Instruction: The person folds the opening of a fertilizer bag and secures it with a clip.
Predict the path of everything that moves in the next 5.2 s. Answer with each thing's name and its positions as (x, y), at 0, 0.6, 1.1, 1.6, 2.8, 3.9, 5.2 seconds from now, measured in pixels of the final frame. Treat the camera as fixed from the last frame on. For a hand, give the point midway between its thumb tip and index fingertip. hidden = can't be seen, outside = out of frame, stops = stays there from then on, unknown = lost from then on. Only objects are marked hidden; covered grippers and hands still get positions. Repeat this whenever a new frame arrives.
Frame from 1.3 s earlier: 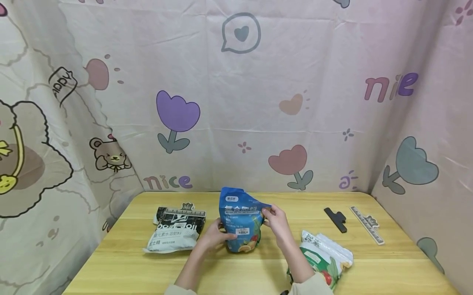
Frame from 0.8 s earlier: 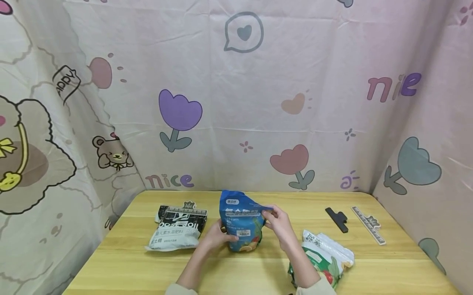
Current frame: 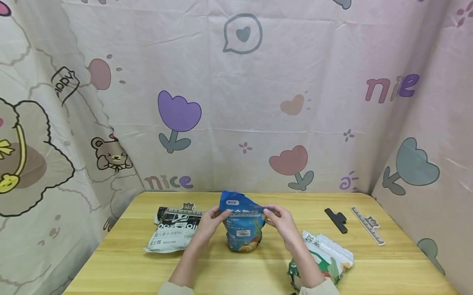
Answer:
left hand: (225, 209) (222, 207) (221, 207) (219, 205) (239, 213) (233, 213) (226, 215)
right hand: (259, 210) (260, 209) (261, 206) (247, 210) (241, 213) (248, 212) (255, 215)

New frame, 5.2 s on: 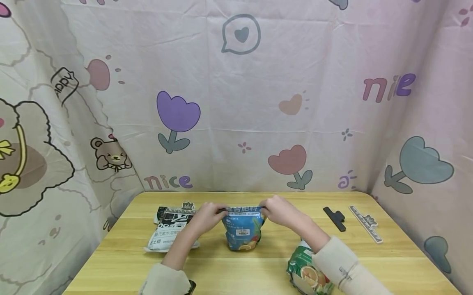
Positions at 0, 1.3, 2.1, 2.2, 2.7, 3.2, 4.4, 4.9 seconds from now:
left hand: (225, 213) (235, 210) (232, 210) (232, 210) (224, 212) (223, 212) (236, 219) (236, 220)
right hand: (255, 214) (249, 210) (253, 211) (253, 211) (257, 212) (259, 213) (243, 219) (242, 219)

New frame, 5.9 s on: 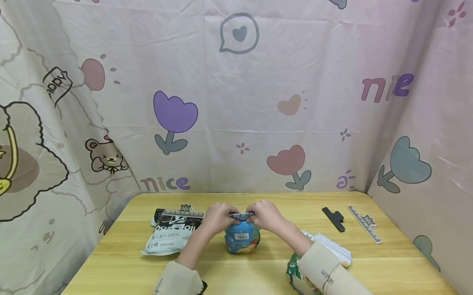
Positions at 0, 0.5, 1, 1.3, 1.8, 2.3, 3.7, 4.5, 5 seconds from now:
left hand: (235, 222) (236, 221) (236, 220) (236, 219) (230, 216) (226, 218) stops
right hand: (242, 221) (240, 221) (239, 220) (240, 220) (246, 218) (255, 219) (322, 207) (336, 217) (338, 214)

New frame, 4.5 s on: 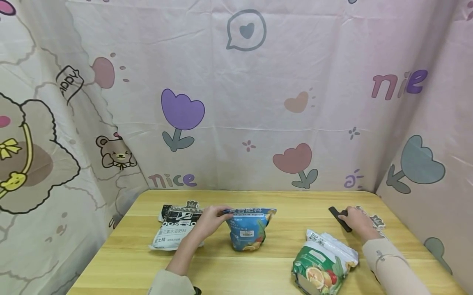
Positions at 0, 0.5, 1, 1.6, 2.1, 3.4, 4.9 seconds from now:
black bag clip: (341, 219) (347, 220) (337, 211) (301, 191) (275, 192) (252, 205) (250, 208)
left hand: (229, 216) (229, 216) (229, 216) (229, 216) (229, 216) (229, 216) (233, 229)
right hand: (343, 217) (345, 214) (338, 206) (304, 191) (278, 190) (251, 202) (265, 212)

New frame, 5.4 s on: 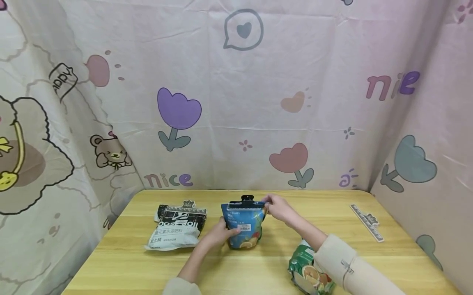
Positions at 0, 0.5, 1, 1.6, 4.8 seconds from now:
black bag clip: (247, 202) (244, 191) (245, 197) (244, 203) (245, 203)
green and white fertilizer bag: (318, 262) (318, 262) (318, 262) (318, 262) (317, 250)
right hand: (260, 206) (254, 200) (250, 207) (250, 214) (333, 216)

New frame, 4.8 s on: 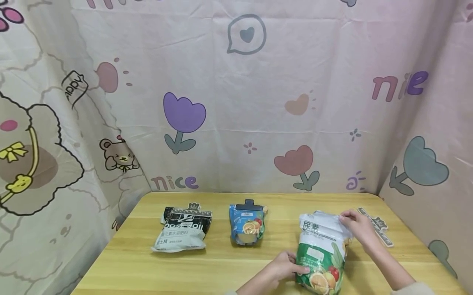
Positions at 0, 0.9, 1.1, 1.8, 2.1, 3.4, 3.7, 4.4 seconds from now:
green and white fertilizer bag: (322, 254) (320, 240) (319, 236) (323, 237) (322, 237) (321, 231) stops
right hand: (339, 219) (336, 203) (335, 203) (340, 217) (333, 240) (341, 215) (343, 211) (327, 220)

